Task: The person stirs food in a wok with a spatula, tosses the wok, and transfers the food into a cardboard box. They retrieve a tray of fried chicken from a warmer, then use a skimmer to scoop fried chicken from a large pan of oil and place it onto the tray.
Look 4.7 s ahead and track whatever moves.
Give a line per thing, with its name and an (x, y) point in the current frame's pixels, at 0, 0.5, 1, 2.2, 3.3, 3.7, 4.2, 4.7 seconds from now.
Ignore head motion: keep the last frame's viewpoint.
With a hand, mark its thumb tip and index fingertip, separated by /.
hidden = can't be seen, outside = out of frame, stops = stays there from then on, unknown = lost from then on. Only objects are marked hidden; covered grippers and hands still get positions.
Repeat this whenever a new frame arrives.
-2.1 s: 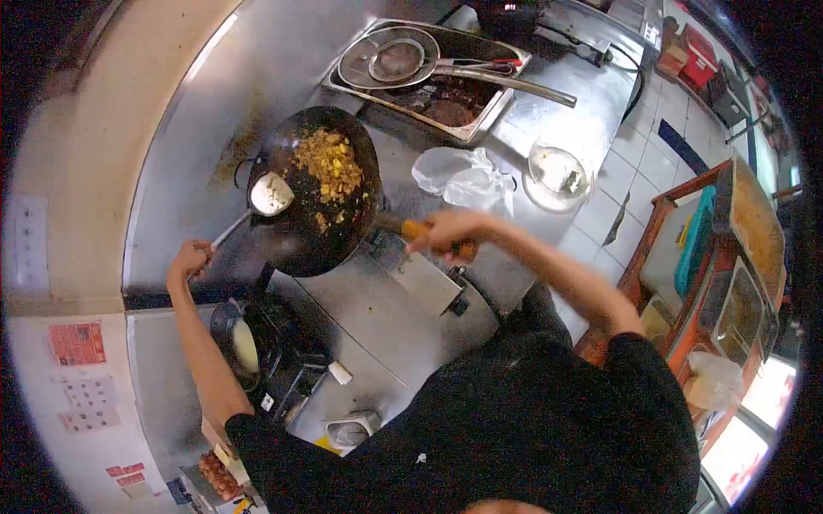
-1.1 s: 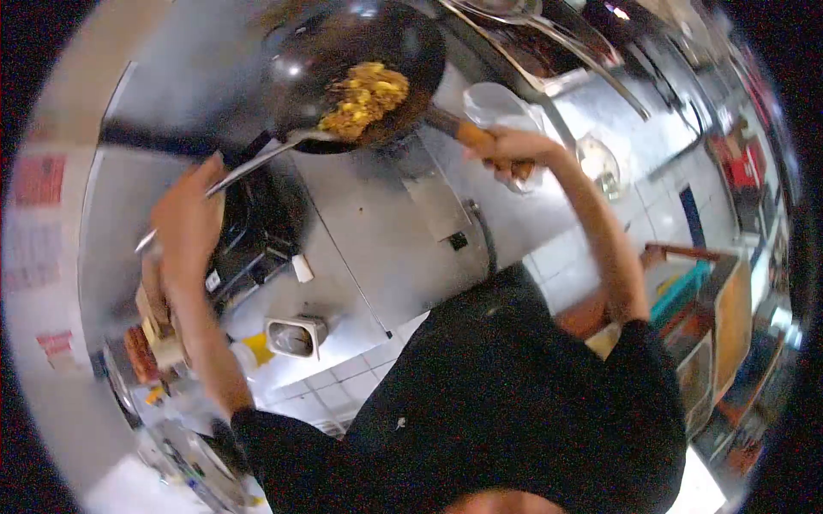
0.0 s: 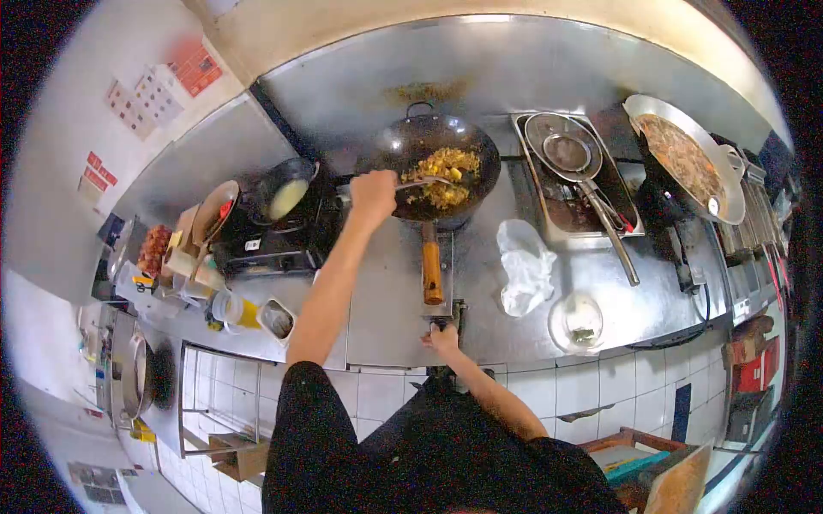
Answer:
long metal spatula: (405, 186) (359, 204) (379, 164) (397, 169) (381, 172) (400, 177) (401, 163) (391, 180)
left hand: (384, 198)/(391, 189) (343, 210)/(344, 213) (355, 166)/(368, 157) (374, 182)/(386, 172) (363, 188)/(370, 180) (378, 184)/(390, 174) (381, 174)/(389, 165) (372, 186)/(385, 176)
right hand: (429, 322)/(430, 326) (433, 324)/(444, 325) (400, 261)/(408, 268) (383, 266)/(387, 272) stops

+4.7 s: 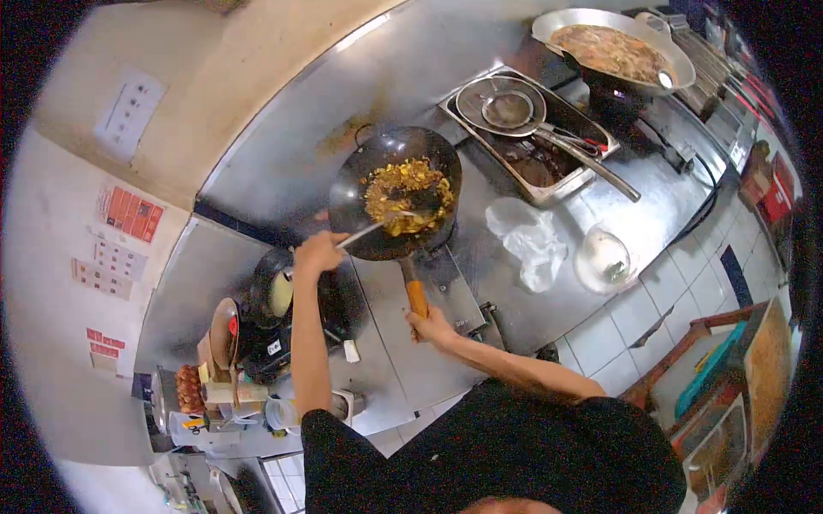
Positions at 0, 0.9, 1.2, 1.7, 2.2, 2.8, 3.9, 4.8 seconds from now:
black wok with wooden handle: (396, 193) (392, 194) (384, 200) (382, 203) (374, 209) (374, 212) (379, 200) (377, 205)
left hand: (347, 249)/(354, 233) (347, 254)/(353, 239) (355, 250)/(361, 234) (341, 243)/(340, 237) (367, 257)/(366, 244) (360, 256)/(357, 251) (351, 257)/(357, 240) (356, 257)/(362, 239)
right hand: (402, 315)/(409, 316) (398, 328)/(403, 320) (397, 331)/(402, 322) (397, 333)/(403, 325) (390, 336)/(394, 333) (378, 341)/(383, 337) (402, 333)/(404, 330) (384, 340)/(385, 338)

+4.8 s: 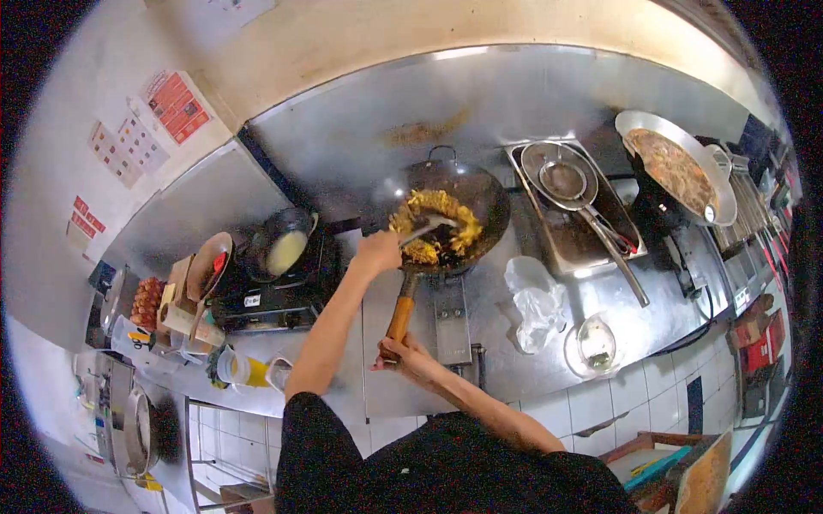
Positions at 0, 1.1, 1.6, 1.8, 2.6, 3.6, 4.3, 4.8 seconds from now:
long metal spatula: (410, 236) (411, 246) (387, 243) (413, 239) (402, 233) (410, 256) (396, 257) (343, 232)
left hand: (386, 252)/(397, 238) (393, 264)/(393, 253) (370, 257)/(376, 245) (393, 252)/(395, 243) (389, 241)/(400, 232) (388, 273)/(397, 254) (376, 277)/(379, 263) (320, 239)/(315, 248)
right hand: (386, 341)/(385, 339) (397, 342)/(397, 339) (407, 342)/(410, 340) (396, 343)/(398, 341) (410, 340)/(410, 340) (458, 370)/(451, 377) (463, 367)/(445, 373) (463, 342)/(449, 359)

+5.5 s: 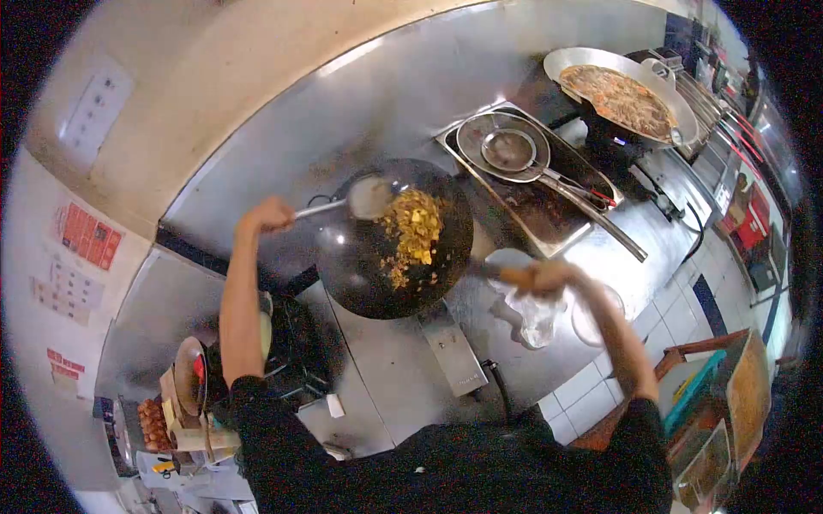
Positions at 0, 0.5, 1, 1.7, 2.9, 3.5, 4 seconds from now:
black wok with wooden handle: (395, 239) (390, 246) (390, 254) (393, 255) (413, 253) (458, 286) (425, 272)
long metal spatula: (327, 207) (318, 297) (341, 307) (383, 352) (346, 431) (366, 439) (359, 422)
left hand: (292, 218)/(288, 225) (287, 310)/(291, 293) (325, 337)/(316, 328) (403, 392)/(402, 394) (385, 471)/(400, 475) (398, 472)/(411, 474) (390, 464)/(397, 463)
right hand: (519, 299)/(529, 298) (526, 268)/(543, 265) (457, 370)/(466, 369) (445, 377)/(452, 376) (465, 400)/(453, 395) (499, 431)/(498, 437) (465, 454)/(468, 449)

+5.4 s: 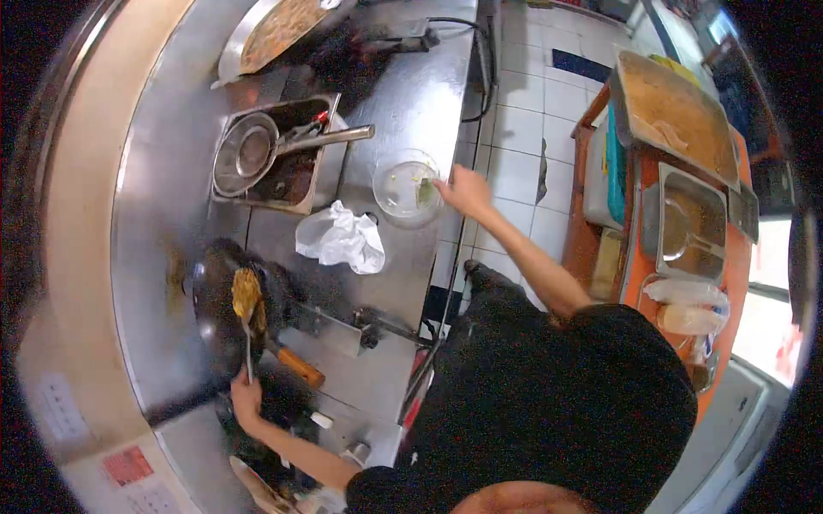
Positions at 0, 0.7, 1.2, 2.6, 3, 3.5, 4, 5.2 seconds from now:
long metal spatula: (248, 350) (235, 345) (246, 357) (265, 351) stops
small clear bag of green herbs: (423, 190) (428, 192) (418, 183) (457, 197) (434, 222) (418, 246) (442, 230) (395, 235)
left hand: (248, 382)/(239, 365) (236, 370)/(231, 355) (246, 380)/(242, 371) (446, 193)/(451, 195) (421, 217)/(428, 219) (412, 236)/(418, 238) (439, 231)/(438, 226) (383, 239)/(380, 235)
right hand: (436, 183)/(453, 184) (429, 178)/(431, 177) (414, 162)/(416, 160) (452, 193)/(458, 196) (427, 214)/(432, 219) (413, 231)/(415, 239) (439, 221)/(441, 226) (399, 215)/(391, 214)

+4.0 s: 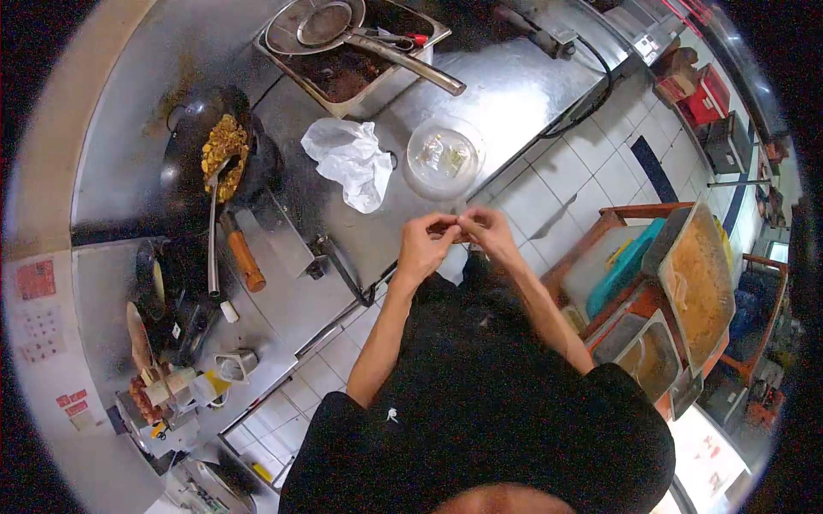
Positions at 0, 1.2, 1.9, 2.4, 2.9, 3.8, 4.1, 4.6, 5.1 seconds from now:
long metal spatula: (213, 222) (213, 222) (213, 222) (213, 222) (213, 222) (203, 219) (199, 217) (162, 283) (150, 250)
round clear plastic container: (444, 157) (444, 157) (444, 157) (444, 157) (444, 157) (444, 157) (444, 157) (430, 164) (358, 197)
small clear bag of green herbs: (458, 229) (417, 208) (248, 88) (155, 145) (140, 150) hidden hidden hidden (365, 198)
left hand: (456, 228)/(457, 221) (404, 205)/(404, 199) (329, 334)/(332, 331) (253, 357)/(253, 352) (176, 307)/(179, 307) (209, 252)/(202, 239) (204, 228)/(198, 217) (155, 308)/(153, 290) (142, 274)/(151, 276)
right hand: (461, 218)/(459, 223) (433, 190)/(423, 179) (231, 86)/(231, 83) (162, 147)/(152, 122) (154, 147)/(140, 123) (136, 134)/(122, 100) (276, 98)/(276, 68) (433, 161)/(424, 127) (215, 252)/(226, 257)

